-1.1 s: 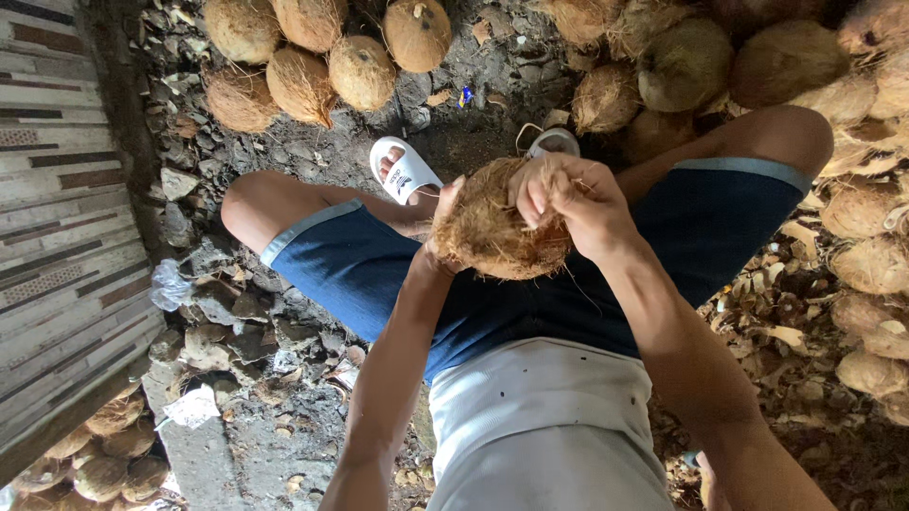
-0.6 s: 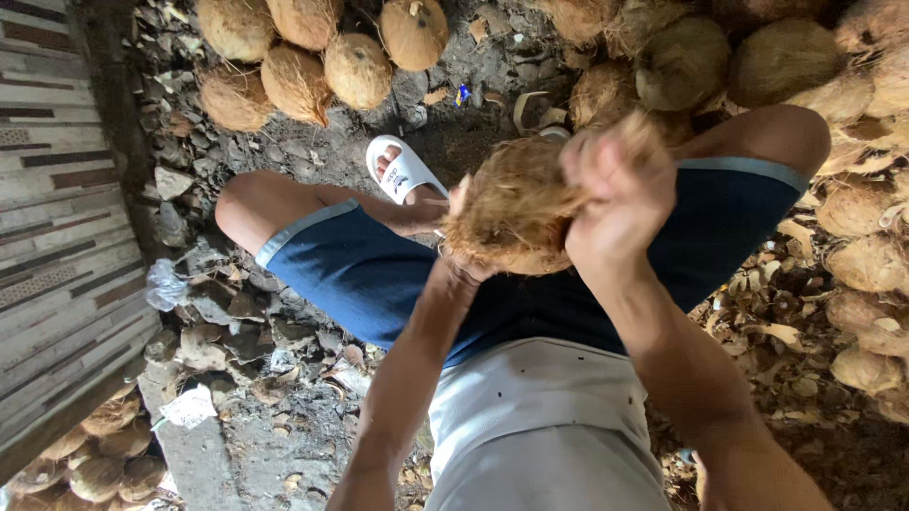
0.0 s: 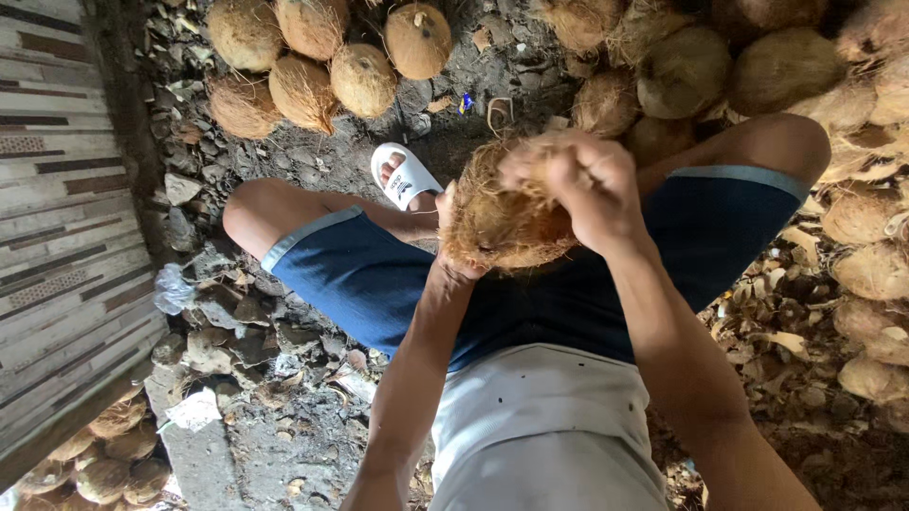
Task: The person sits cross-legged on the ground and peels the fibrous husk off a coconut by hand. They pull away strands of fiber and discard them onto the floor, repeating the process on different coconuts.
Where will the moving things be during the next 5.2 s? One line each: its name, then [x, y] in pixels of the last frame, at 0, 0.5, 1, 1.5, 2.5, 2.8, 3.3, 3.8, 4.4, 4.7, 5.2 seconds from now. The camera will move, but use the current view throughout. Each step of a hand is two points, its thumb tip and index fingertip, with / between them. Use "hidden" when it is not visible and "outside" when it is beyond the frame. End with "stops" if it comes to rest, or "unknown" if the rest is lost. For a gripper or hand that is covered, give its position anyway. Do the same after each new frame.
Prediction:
hairy brown coconut: [506, 207] [508, 200] [498, 209] [498, 213] [495, 205] [488, 213] [485, 208] [475, 216] [474, 218] [467, 219] [468, 206]
tuft of coconut husk fiber: [551, 168] [599, 149] [553, 179] [553, 197] [587, 150] [597, 159] [585, 164] [604, 150] [615, 108] [619, 93] [634, 87]
left hand: [445, 164]/[515, 170] [453, 183]/[522, 177] [459, 239]/[486, 174] [461, 242]/[489, 169] [430, 185]/[497, 180] [427, 190]/[493, 183] [402, 219]/[463, 205] [386, 225]/[446, 208] [383, 229]/[438, 208] [377, 229]/[431, 205] [365, 231]/[416, 204]
right hand: [542, 162]/[520, 172] [624, 140]/[620, 145] [525, 245]/[523, 174] [522, 238]/[525, 199] [550, 181]/[547, 171] [615, 116]/[589, 143] [549, 180]/[552, 165] [640, 140]/[598, 134] [612, 130]/[582, 138] [575, 155]/[549, 134] [626, 131]/[590, 149]

